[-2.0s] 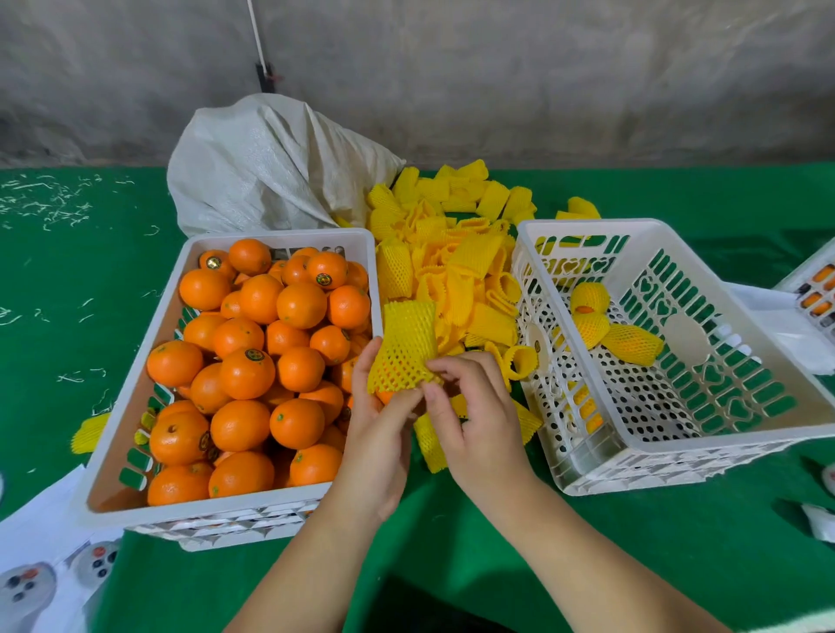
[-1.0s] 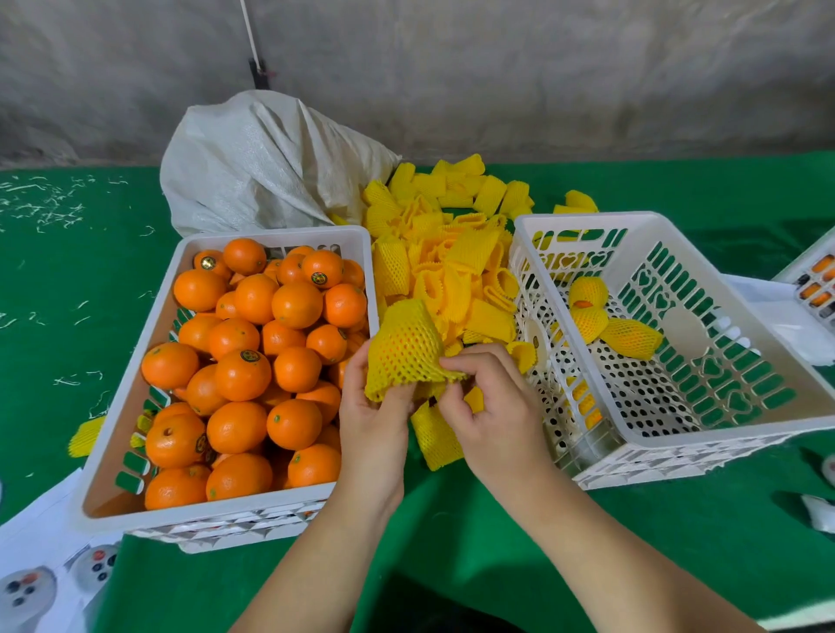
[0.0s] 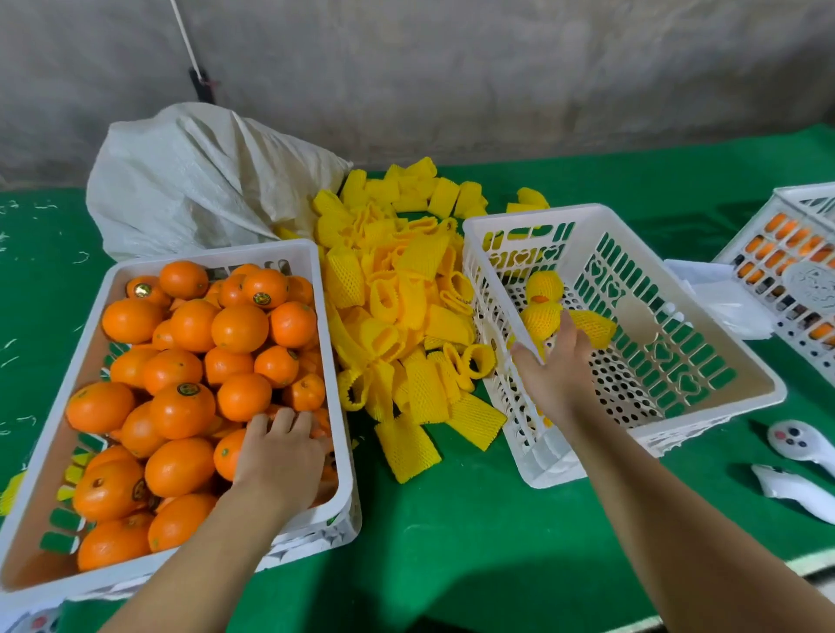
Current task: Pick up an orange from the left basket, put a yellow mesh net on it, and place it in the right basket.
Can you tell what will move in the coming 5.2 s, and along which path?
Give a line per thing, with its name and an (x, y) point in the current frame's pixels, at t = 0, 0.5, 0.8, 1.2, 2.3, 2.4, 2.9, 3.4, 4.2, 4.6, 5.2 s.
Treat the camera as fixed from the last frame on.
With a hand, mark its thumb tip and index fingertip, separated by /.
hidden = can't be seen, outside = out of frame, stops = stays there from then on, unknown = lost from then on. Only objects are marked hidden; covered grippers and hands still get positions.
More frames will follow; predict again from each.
orange: (522, 386) (593, 411) stops
yellow mesh net: (522, 387) (592, 410) stops
orange: hidden hidden (297, 408) (363, 420) (374, 414) (367, 415) (373, 419) (347, 414) (340, 393) (353, 393) (392, 404)
yellow mesh net: (407, 446) (407, 446) (404, 446) (408, 406) (397, 382) (397, 390) (387, 373) (353, 372) (341, 377) (352, 377) (391, 405)
left hand: (322, 460)/(325, 428) (314, 462)/(317, 448) (312, 440)/(300, 373) (398, 423)/(363, 389) (376, 396)/(380, 372) (379, 409)/(383, 375) (386, 414)/(389, 385) (381, 421)/(353, 366) (362, 405)/(339, 368) (363, 411)/(347, 367) (395, 429)/(365, 374)
right hand: (513, 345)/(561, 311) (429, 437)/(433, 388) (408, 487)/(413, 455) (417, 404)/(424, 390) (398, 375)/(390, 379) (394, 392)/(387, 382) (401, 377)/(398, 366) (376, 404)/(365, 383) (394, 396)/(379, 372) (388, 412)/(384, 381) (368, 383)/(381, 342)

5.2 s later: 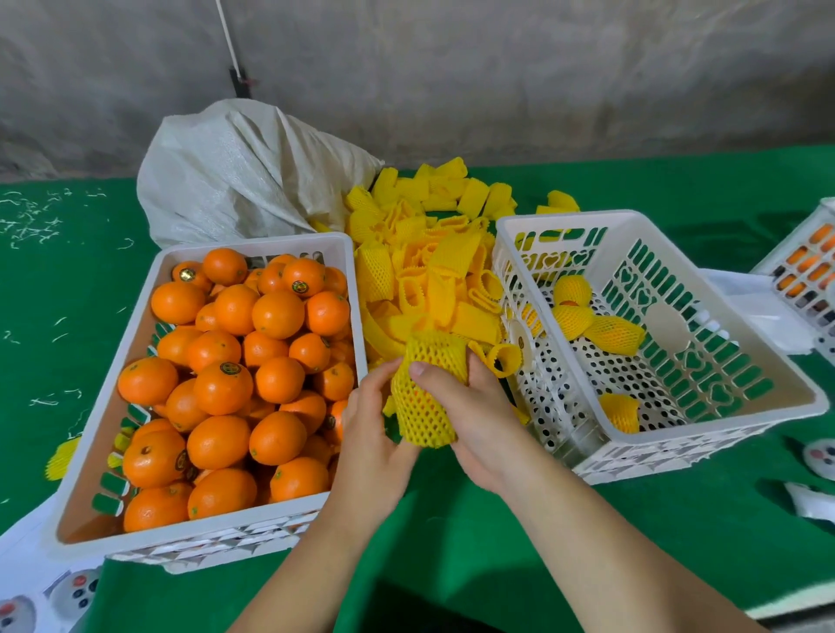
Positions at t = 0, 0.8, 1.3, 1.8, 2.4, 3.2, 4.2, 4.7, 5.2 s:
orange: (429, 389) hidden hidden (555, 377) stops
yellow mesh net: (429, 389) hidden hidden (555, 380) stops
orange: (299, 480) (325, 472) (337, 469) (343, 467) (424, 380) (418, 400) (397, 398) (398, 408) (402, 384)
yellow mesh net: (508, 416) (508, 416) (508, 416) (490, 421) (465, 371) (439, 355) (423, 342) (418, 348) (429, 354)
left hand: (428, 415)/(401, 360) (346, 437)/(358, 394) (338, 475)/(350, 451) (344, 488)/(370, 447) (425, 382)/(410, 368) (407, 361)/(425, 362) (401, 368)/(399, 354) (403, 386)/(402, 360) (417, 391)/(406, 354)
right hand: (408, 366)/(419, 330) (580, 323)/(640, 312) (511, 377)/(514, 346) (539, 463)/(508, 424) (459, 372)/(453, 358) (439, 365)/(438, 354) (425, 370)/(422, 358) (432, 371)/(432, 358) (443, 401)/(429, 384)

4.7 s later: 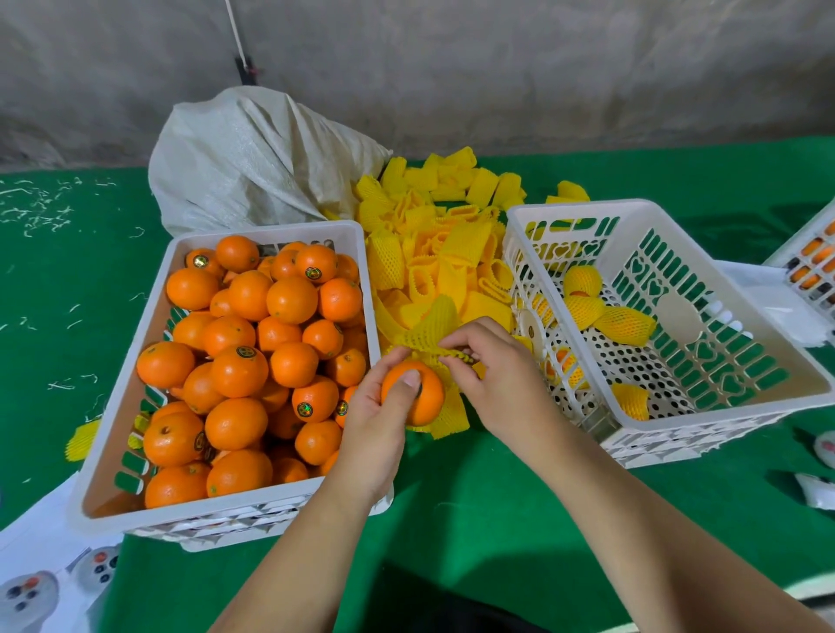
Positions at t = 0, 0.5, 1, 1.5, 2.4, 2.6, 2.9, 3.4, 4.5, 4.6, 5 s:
orange: (412, 392) (415, 369) (406, 371) (418, 361) (420, 359) (415, 352) (412, 357) (564, 311) (653, 358) stops
yellow mesh net: (432, 333) (442, 339) (410, 326) (427, 322) (421, 348) (416, 343) (412, 348) (566, 308) (649, 359) stops
left hand: (417, 370)/(415, 345) (429, 376)/(418, 341) (410, 359)/(404, 340) (442, 373)/(400, 347) (450, 378)/(410, 334) (427, 375)/(401, 341) (414, 367)/(403, 348) (398, 375)/(401, 321) (358, 408)/(365, 374) stops
right hand: (445, 357)/(444, 344) (456, 386)/(442, 369) (429, 384)/(435, 339) (466, 346)/(463, 331) (473, 363)/(463, 350) (451, 385)/(444, 363) (461, 380)/(456, 353) (534, 302)/(561, 278) (471, 382)/(480, 355) (477, 379)/(487, 355) (498, 356)/(494, 346)

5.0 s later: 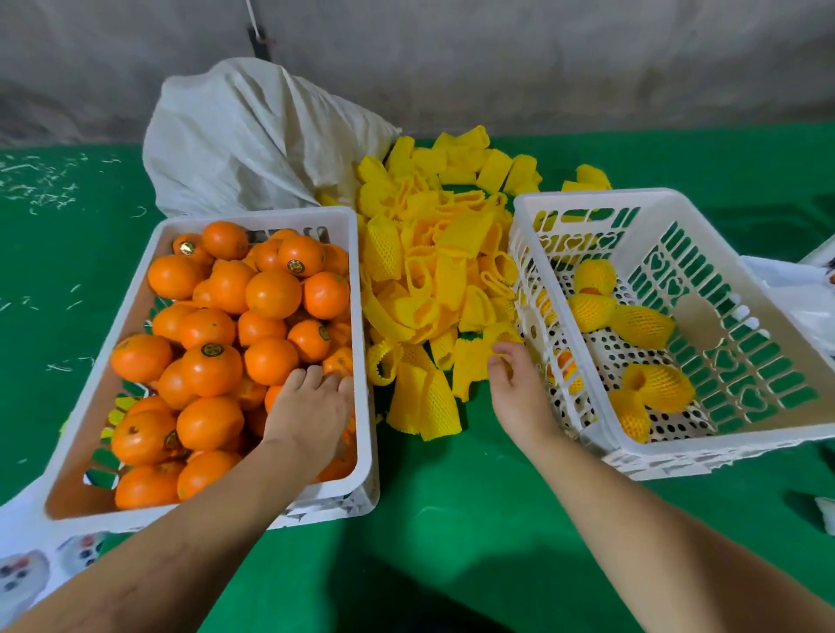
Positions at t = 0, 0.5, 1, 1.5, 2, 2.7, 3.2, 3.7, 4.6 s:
orange: hidden (323, 392) (391, 397) (412, 414) (382, 375) (379, 393) (406, 379) (417, 375) (397, 378)
yellow mesh net: (475, 359) (486, 356) (479, 346) (421, 341) (422, 327) (396, 345) (400, 338) (416, 352) (398, 369)
left hand: (340, 412)/(351, 375) (353, 392)/(327, 355) (418, 386)/(384, 360) (450, 438)/(438, 371) (427, 378)/(392, 345) (428, 388)/(368, 358) (426, 390)/(403, 342) (430, 385)/(406, 336) (410, 379)/(382, 346)
right hand: (492, 359)/(489, 347) (490, 372)/(506, 356) (508, 355)/(505, 336) (419, 348)/(430, 337) (435, 366)/(425, 353) (425, 381)/(414, 370) (457, 368)/(445, 341) (437, 387)/(449, 351) (450, 389)/(440, 372)

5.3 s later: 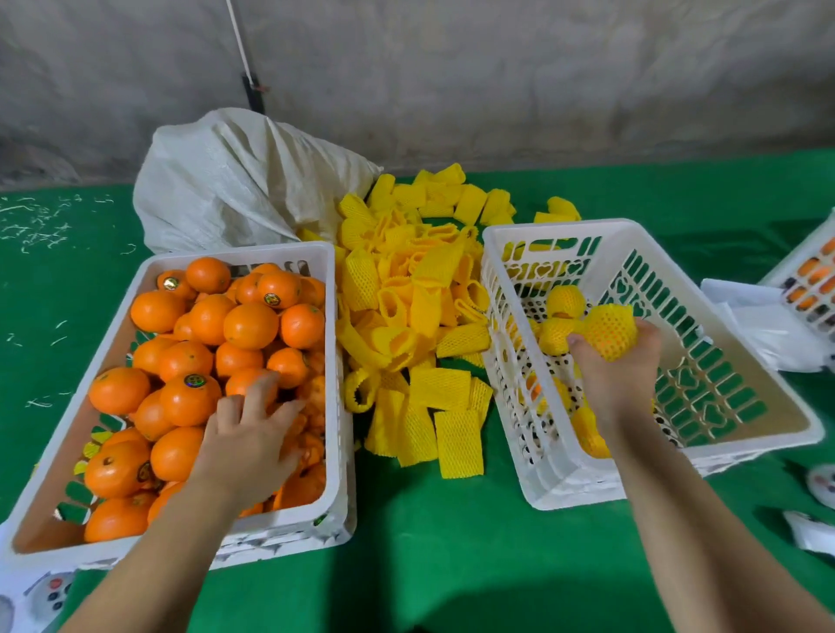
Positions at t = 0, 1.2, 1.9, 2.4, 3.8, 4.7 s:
orange: (605, 333) (570, 364) stops
yellow mesh net: (607, 332) (571, 362) stops
orange: (250, 389) (400, 406) (381, 389) (360, 394) (365, 393) (352, 378)
yellow mesh net: (440, 388) (446, 406) (411, 375) (397, 360) (376, 374) (355, 367)
left hand: (291, 477)/(293, 424) (419, 428)/(395, 374) (399, 392)/(370, 361) (379, 396)/(359, 365) (383, 391)/(365, 370) (369, 395)/(352, 371)
right hand: (569, 333)/(631, 315) (462, 454)/(458, 438) (417, 375)/(416, 381) (411, 366)/(416, 362) (398, 384)/(384, 362) (388, 403)/(381, 379)

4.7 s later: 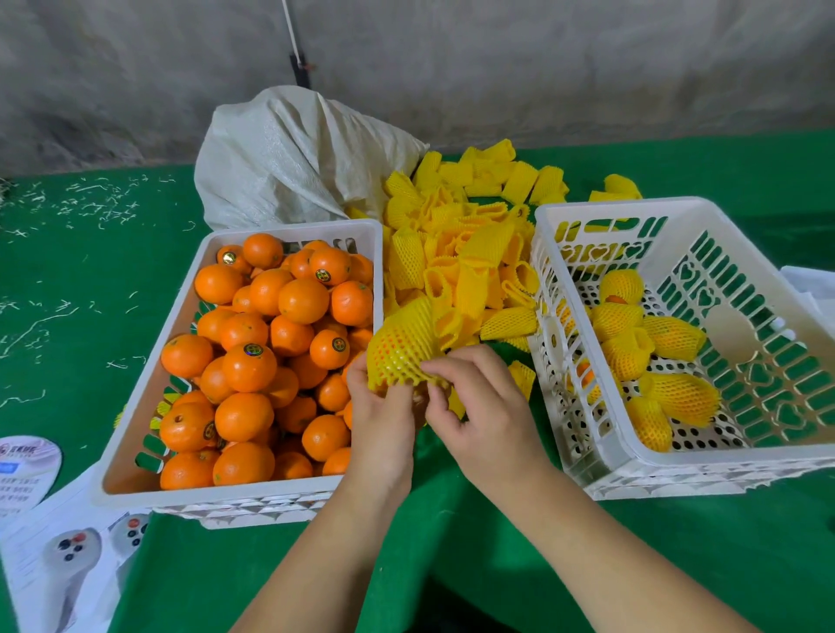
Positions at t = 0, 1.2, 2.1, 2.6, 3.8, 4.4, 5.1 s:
orange: (399, 355) (474, 342) (644, 382) stops
yellow mesh net: (403, 345) (474, 341) (644, 379) stops
orange: (352, 414) (352, 414) hidden hidden (411, 410) (397, 391) (391, 377)
yellow mesh net: hidden hidden (495, 380) (488, 391) (427, 348) (419, 355) (400, 351)
left hand: (417, 372)/(400, 348) (478, 395)/(463, 328) (365, 430)/(368, 387) (354, 419)/(365, 378) (432, 413)/(436, 373) (407, 392)/(393, 358) (413, 375)/(398, 353)
right hand: (437, 380)/(431, 356) (464, 353)/(469, 313) (520, 384)/(526, 330) (435, 434)/(433, 404) (433, 356)/(436, 349) (422, 391)/(427, 374) (429, 379)/(427, 345)

